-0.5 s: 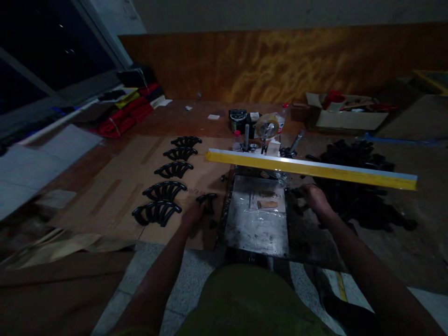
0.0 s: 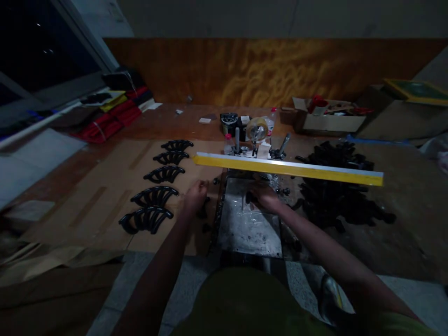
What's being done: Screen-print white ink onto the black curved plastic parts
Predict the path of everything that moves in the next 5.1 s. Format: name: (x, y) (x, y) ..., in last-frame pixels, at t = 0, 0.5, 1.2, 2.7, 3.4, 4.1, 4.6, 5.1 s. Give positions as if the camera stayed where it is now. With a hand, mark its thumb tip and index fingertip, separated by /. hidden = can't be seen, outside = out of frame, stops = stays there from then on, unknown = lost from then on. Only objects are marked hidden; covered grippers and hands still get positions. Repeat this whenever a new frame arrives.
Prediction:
aluminium screen-printing frame with green mesh: (280, 168) (259, 211) (252, 215) (280, 171) (280, 171) (263, 201) (253, 217) (253, 217)
small wooden squeegee: (263, 151) (263, 151) (252, 196) (261, 154) (261, 154) (261, 154) (259, 167) (257, 199)
black curved plastic part: hidden hidden hidden (256, 196) (186, 211) stops
black curved plastic part: hidden hidden hidden hidden (300, 203) (254, 198) hidden hidden
left hand: (207, 182)/(208, 186) (217, 184)/(225, 188) (225, 206)/(225, 199) unknown

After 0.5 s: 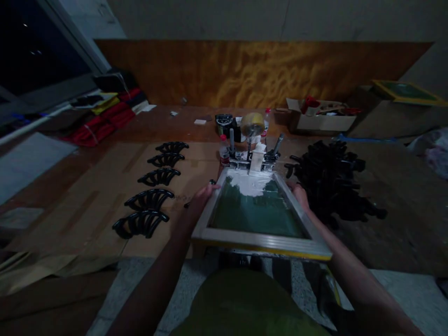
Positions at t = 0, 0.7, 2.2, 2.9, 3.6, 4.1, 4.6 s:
aluminium screen-printing frame with green mesh: (255, 211) (248, 215) (271, 171) (271, 171) (256, 201) (248, 217) (248, 217)
small wooden squeegee: (257, 161) (247, 196) (255, 154) (255, 154) (255, 154) (254, 167) (252, 199)
black curved plastic part: hidden hidden (251, 196) (181, 214) stops
black curved plastic part: hidden hidden hidden (295, 202) (249, 198) hidden hidden
left hand: (211, 186)/(220, 189) (221, 207)/(221, 200) unknown
right hand: (282, 185)/(279, 185) (255, 200)/(251, 200) (254, 204)/(252, 200) (297, 209)/(289, 201) (264, 202)/(258, 193) (258, 177)/(254, 171) (259, 202)/(253, 201)

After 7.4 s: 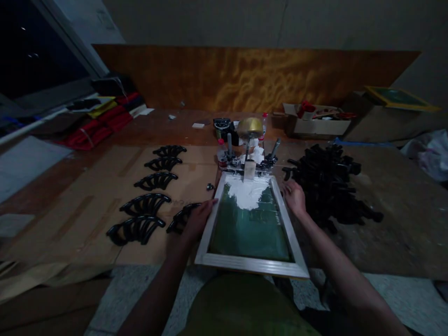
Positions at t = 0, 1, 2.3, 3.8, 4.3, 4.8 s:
aluminium screen-printing frame with green mesh: (250, 220) (247, 221) (267, 175) stops
small wooden squeegee: (249, 170) (247, 206) (252, 158) stops
bunch of black curved plastic parts: hidden hidden (184, 216) (181, 219) (179, 219) (177, 203)
left hand: (212, 203)/(217, 202) (217, 212)/(217, 206) (185, 226)/(194, 230) (176, 233)/(184, 240) (176, 233)/(184, 240) (171, 220)/(178, 220)
right hand: (280, 189)/(276, 181) (255, 208)/(249, 207) (206, 221)/(205, 221) (196, 219)/(195, 214) (186, 234)/(182, 222) (186, 219)/(180, 211)

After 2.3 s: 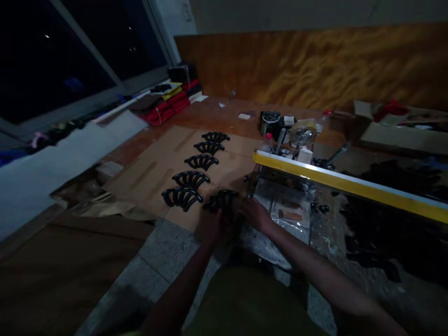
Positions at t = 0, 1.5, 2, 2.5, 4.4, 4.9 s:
bunch of black curved plastic parts: (223, 200) (218, 201) (217, 200) (217, 187) (242, 142) (242, 142)
left hand: (221, 208)/(226, 214) (210, 212)/(215, 220) (210, 212)/(215, 220) (209, 199)/(214, 201) unknown
right hand: (240, 211)/(239, 210) (229, 205)/(228, 200) (218, 215)/(217, 204) (221, 202)/(216, 194) (362, 241)/(360, 233) (348, 234)/(357, 236)

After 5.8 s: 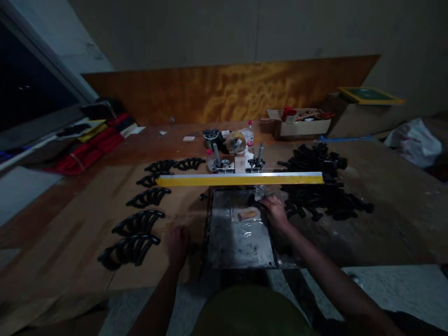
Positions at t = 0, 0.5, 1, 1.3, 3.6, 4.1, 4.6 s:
aluminium screen-printing frame with green mesh: (239, 179) (239, 179) (238, 228) (236, 228) (240, 180) (240, 180) (239, 220)
small wooden squeegee: (240, 164) (240, 164) (240, 164) (241, 181) (236, 168) stops
black curved plastic part: (256, 202) (238, 210) hidden hidden hidden (192, 218) (192, 218)
black curved plastic part: hidden hidden hidden hidden (278, 203) (250, 200) hidden
left hand: (186, 231)/(185, 228) (182, 198)/(182, 196) (199, 211)/(208, 211) (212, 222)/(213, 214) unknown
right hand: (266, 207)/(259, 203) (239, 216)/(234, 206) (270, 185)/(268, 176) (243, 187)/(241, 184) (279, 210)/(274, 208) (262, 205)/(257, 201) (274, 190)/(269, 188)

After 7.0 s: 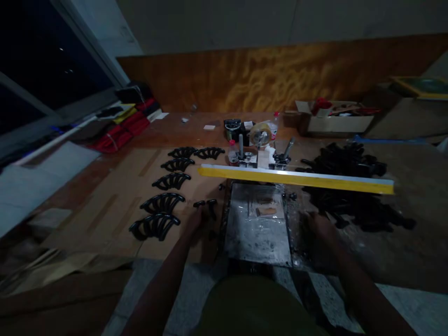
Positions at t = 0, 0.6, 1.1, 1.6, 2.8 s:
aluminium screen-printing frame with green mesh: (287, 178) (287, 178) (263, 223) (260, 222) (281, 179)
small wooden squeegee: (263, 160) (263, 160) (263, 160) (259, 205) (265, 161)
black curved plastic part: (307, 218) (259, 202) hidden hidden (263, 202)
right hand: (306, 213)/(308, 215) (268, 210)/(261, 203) (290, 186)/(288, 175) (268, 207)/(262, 206) (277, 204)/(275, 196)

